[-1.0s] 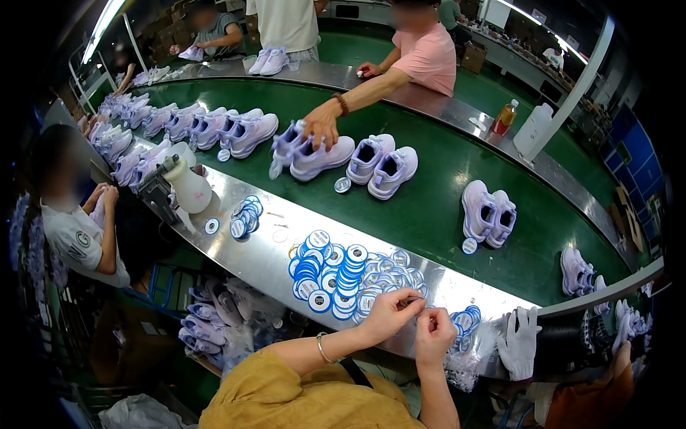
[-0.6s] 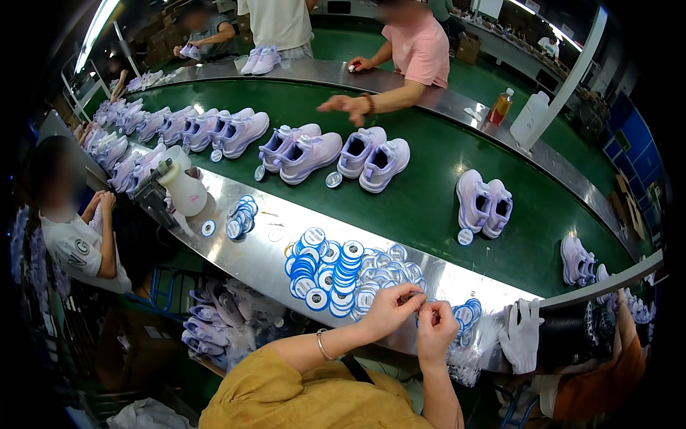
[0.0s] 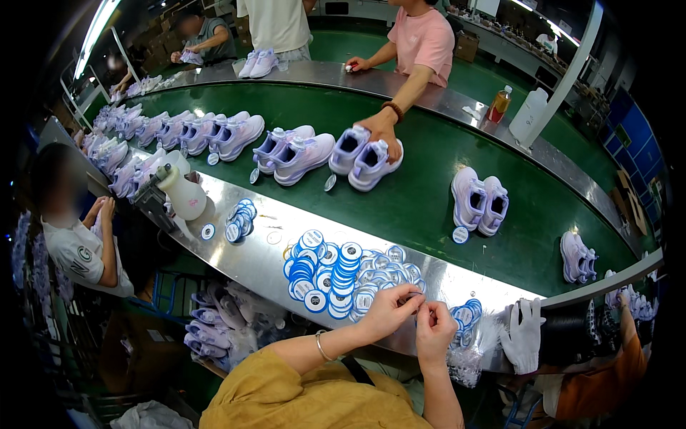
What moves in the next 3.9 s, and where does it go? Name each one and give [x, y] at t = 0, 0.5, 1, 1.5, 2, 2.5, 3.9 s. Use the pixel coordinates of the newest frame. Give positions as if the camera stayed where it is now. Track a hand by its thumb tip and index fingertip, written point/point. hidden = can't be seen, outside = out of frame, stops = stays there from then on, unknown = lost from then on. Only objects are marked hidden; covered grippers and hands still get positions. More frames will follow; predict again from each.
round blue-and-white hang tag: [420, 299] [423, 306] [431, 324] [429, 351] [431, 329] [439, 335] [439, 335]
left hand: [421, 300]/[423, 296] [420, 302]/[423, 301] [421, 319]/[421, 320] [433, 301]/[431, 304] [448, 284]/[444, 283] [446, 263]/[441, 263] [462, 366]/[481, 349]
right hand: [423, 306]/[424, 310] [425, 306]/[426, 309] [420, 331]/[430, 320] [434, 343]/[429, 346] [430, 343]/[437, 342] [474, 342]/[475, 336] [514, 310]/[512, 312]

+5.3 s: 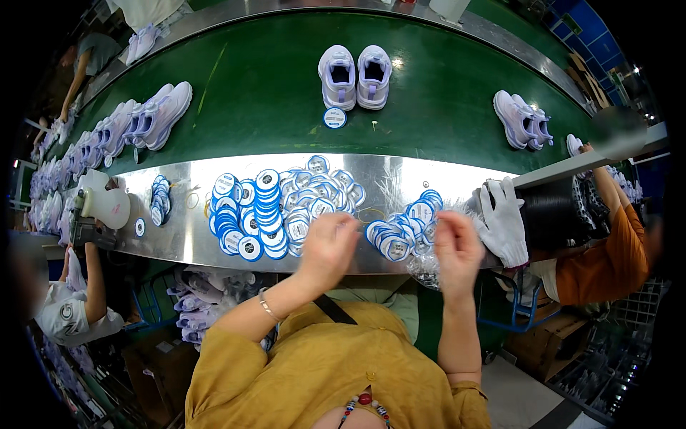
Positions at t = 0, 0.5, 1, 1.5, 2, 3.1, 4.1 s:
round blue-and-white hang tag: hidden [324, 232] [327, 231] [338, 224] [340, 224] [345, 222] [349, 220]
thin clear plastic tag fastener: [436, 216] [347, 230] [330, 223] [344, 217] [349, 220] [350, 217] [353, 215]
left hand: [359, 240]/[358, 227] [324, 234]/[317, 225] [326, 230]/[323, 224] [338, 229]/[338, 223] [342, 227]/[343, 217] [344, 224]/[345, 216] [348, 226]/[348, 216]
right hand: [439, 225]/[439, 217] [349, 237]/[352, 232] [336, 226]/[338, 223] [348, 223]/[353, 220] [355, 225]/[358, 224] stops

